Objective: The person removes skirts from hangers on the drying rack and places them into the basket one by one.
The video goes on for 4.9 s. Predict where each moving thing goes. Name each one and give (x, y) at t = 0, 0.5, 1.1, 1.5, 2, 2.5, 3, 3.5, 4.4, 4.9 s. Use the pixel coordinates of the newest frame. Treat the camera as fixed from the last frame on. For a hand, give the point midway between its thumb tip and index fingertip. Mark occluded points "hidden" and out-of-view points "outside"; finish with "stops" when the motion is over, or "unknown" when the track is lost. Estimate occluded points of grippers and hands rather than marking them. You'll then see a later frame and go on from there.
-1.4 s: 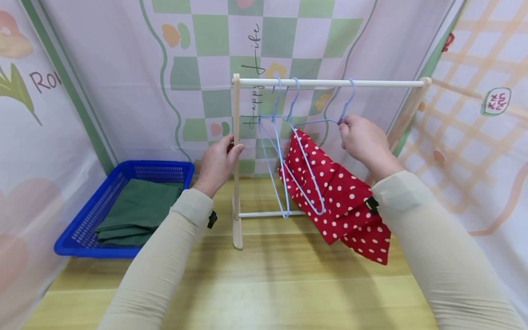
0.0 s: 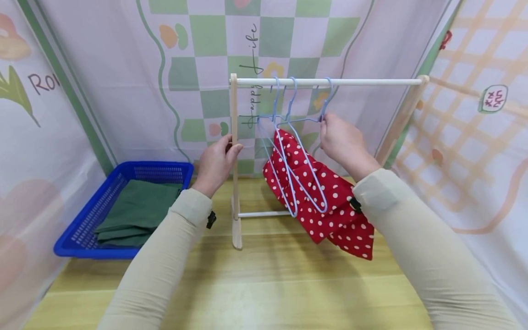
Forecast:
red polka-dot skirt: (320, 195) (320, 195) (316, 194) (310, 195) (303, 198) (302, 197) (303, 196) (301, 197) (299, 196) (296, 195)
light blue wire hanger: (325, 148) (325, 149) (326, 150) (318, 150) (314, 150) stops
left hand: (252, 145) (252, 144) (252, 144) (252, 144) (251, 145) (247, 138) (271, 177) (278, 190) (277, 191) (271, 183)
right hand: (331, 123) (331, 123) (332, 121) (326, 125) (318, 123) stops

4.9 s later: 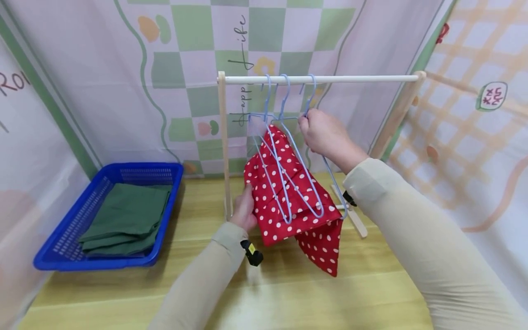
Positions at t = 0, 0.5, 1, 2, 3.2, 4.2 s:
red polka-dot skirt: (290, 196) (289, 196) (288, 197) (296, 204) (293, 208) (283, 208)
light blue wire hanger: (308, 149) (309, 150) (310, 150) (317, 151) stops
left hand: (265, 184) (261, 182) (259, 181) (267, 177) (257, 182) (246, 193)
right hand: (312, 123) (313, 125) (315, 124) (323, 126) stops

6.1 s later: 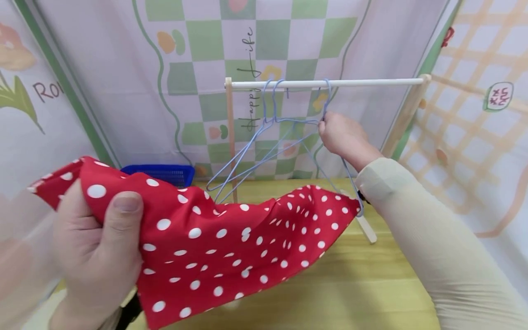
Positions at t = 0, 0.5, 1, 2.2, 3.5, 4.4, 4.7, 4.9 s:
red polka-dot skirt: hidden hidden (155, 247) (133, 218) (93, 215) (89, 194) (89, 193) hidden

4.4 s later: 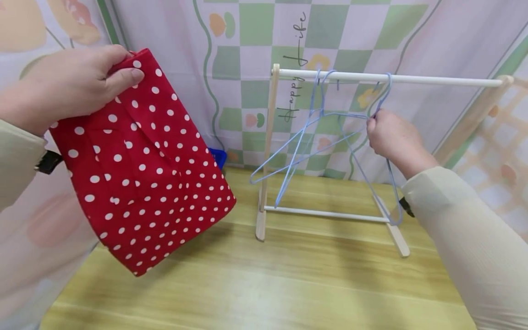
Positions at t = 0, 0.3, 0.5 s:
left hand: (148, 79) (148, 60) unknown

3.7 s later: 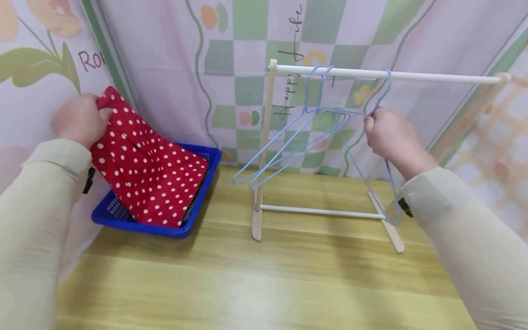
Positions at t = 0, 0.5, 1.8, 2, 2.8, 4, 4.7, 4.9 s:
red polka-dot skirt: (148, 167) (151, 176) (160, 184) (161, 185) (167, 186) (178, 186) stops
left hand: (115, 109) (132, 127) (154, 142) (158, 143) (173, 148) (193, 161) (199, 169) (200, 171)

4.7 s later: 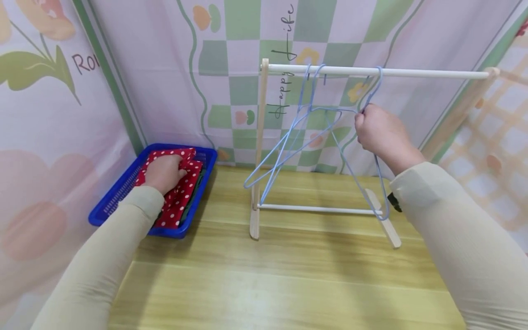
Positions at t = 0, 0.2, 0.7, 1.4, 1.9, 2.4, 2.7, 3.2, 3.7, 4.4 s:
red polka-dot skirt: (175, 188) (175, 190) (166, 187) (159, 181) stops
left hand: (195, 169) (196, 171) (198, 171) (202, 179) (202, 190) (204, 196) (204, 197) (203, 200) (204, 200) (211, 185)
right hand: (370, 118) (370, 118) (371, 118) (370, 117) (370, 118) (370, 117) (369, 117) (365, 116) (364, 115) (366, 108)

